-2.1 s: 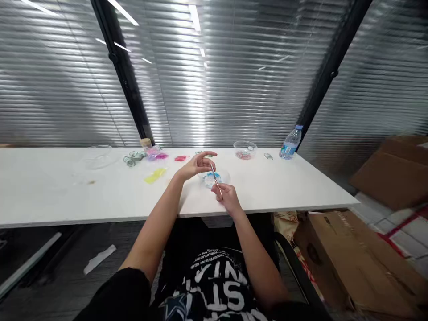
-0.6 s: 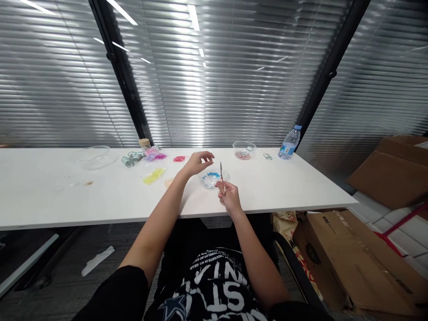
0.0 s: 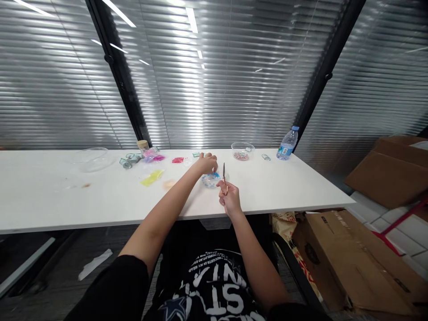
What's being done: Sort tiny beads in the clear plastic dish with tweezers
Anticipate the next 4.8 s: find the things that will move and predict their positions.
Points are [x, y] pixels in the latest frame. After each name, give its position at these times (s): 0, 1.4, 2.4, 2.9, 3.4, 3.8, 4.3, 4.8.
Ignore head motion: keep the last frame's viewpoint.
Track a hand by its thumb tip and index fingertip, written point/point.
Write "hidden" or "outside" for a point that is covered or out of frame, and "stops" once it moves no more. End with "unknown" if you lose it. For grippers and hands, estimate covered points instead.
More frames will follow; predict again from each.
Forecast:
small rose-gold scissors: [225, 179] [220, 182] [216, 185] [216, 184] [216, 184] [214, 184] [224, 179] [226, 178]
left hand: [210, 174]/[214, 174] [212, 163]/[209, 164] [212, 170]/[213, 159] [212, 169]/[212, 157] [212, 170]/[212, 157] [211, 169]/[211, 157] [210, 168]/[214, 159] [212, 172]/[218, 170]
right hand: [219, 180]/[218, 187] [215, 183]/[214, 190] [212, 188]/[210, 191] [211, 189]/[209, 191] [210, 188]/[208, 191] [209, 188]/[209, 193] [218, 180]/[216, 186] [220, 179]/[219, 185]

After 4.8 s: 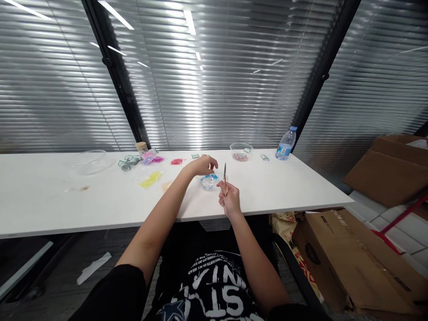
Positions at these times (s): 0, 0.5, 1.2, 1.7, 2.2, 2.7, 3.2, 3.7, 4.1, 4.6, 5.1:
small rose-gold scissors: [225, 179] [234, 181] [234, 180] [221, 181] [216, 184] [216, 182] [215, 183] [214, 184] [214, 183] [214, 186] [221, 182]
left hand: [211, 173]/[218, 171] [212, 178]/[217, 179] [212, 180]/[216, 181] [211, 169]/[212, 168] [210, 166]/[211, 163] [211, 169]/[212, 165] [211, 172]/[212, 168] [208, 179]/[210, 175] [208, 179]/[211, 175] [207, 177]/[210, 174] [209, 166]/[209, 164]
right hand: [220, 180]/[218, 186] [234, 177]/[227, 184] [233, 178]/[227, 184] [215, 184]/[213, 187] [214, 192]/[219, 189] [215, 189]/[221, 191] [215, 189]/[222, 191] [214, 191]/[222, 193] [214, 191]/[221, 193] [212, 190]/[220, 193] [220, 187]/[227, 191]

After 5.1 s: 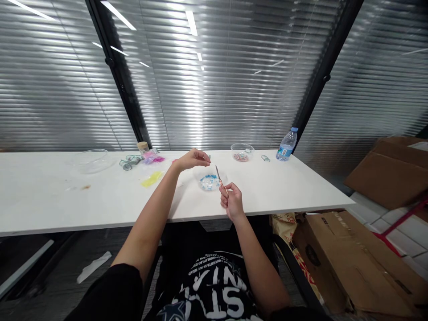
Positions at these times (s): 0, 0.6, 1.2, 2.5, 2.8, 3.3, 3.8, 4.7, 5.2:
left hand: [210, 166]/[210, 164] [212, 168]/[209, 166] [213, 174]/[218, 175] [215, 168]/[215, 169] [214, 168]/[213, 168] [215, 167]/[213, 162] [216, 168]/[213, 160] [217, 170]/[214, 172] [214, 170]/[213, 171]

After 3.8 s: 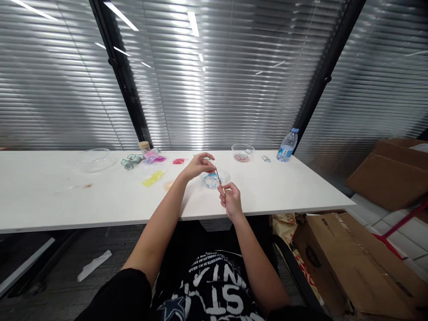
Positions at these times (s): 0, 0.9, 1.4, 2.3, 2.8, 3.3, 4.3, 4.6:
left hand: [217, 168]/[214, 160] [218, 169]/[215, 171] [215, 169]/[213, 171] [214, 173]/[217, 174] [214, 175]/[217, 176] [214, 176]/[217, 177] [217, 163]/[216, 164] [218, 163]/[216, 164]

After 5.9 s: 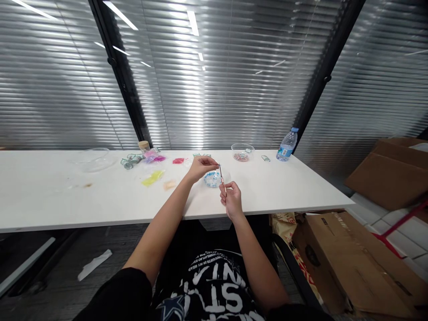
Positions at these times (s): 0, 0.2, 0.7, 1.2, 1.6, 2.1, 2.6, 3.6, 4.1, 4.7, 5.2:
left hand: [220, 168]/[217, 165] [220, 168]/[216, 165] [219, 166]/[217, 169] [218, 165]/[217, 168] [218, 166]/[218, 169] [217, 168]/[218, 169] [215, 168]/[217, 170] [218, 169]/[211, 172] [212, 172]/[217, 174] [202, 204]/[205, 209] [202, 203]/[204, 206]

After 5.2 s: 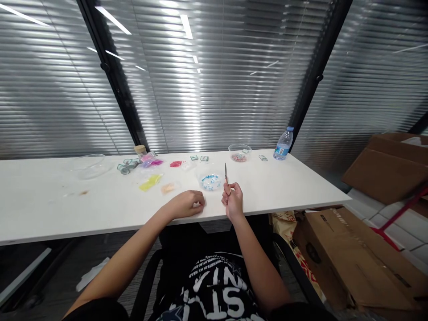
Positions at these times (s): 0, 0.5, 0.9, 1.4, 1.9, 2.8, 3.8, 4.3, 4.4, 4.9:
small rose-gold scissors: [227, 179] [226, 178] [226, 179] [226, 179] [227, 179] [225, 180] [218, 183] stops
left hand: [201, 206]/[203, 209] [212, 167]/[217, 169] [213, 175]/[218, 175] [212, 177]/[215, 177] [211, 167]/[211, 167] [210, 163]/[208, 161] [215, 170]/[212, 161] stops
right hand: [225, 183]/[231, 189] [224, 183]/[231, 189] [224, 183]/[230, 189] [224, 183]/[230, 189] [226, 183]/[231, 190] [224, 184]/[230, 190] [216, 187]/[224, 193] stops

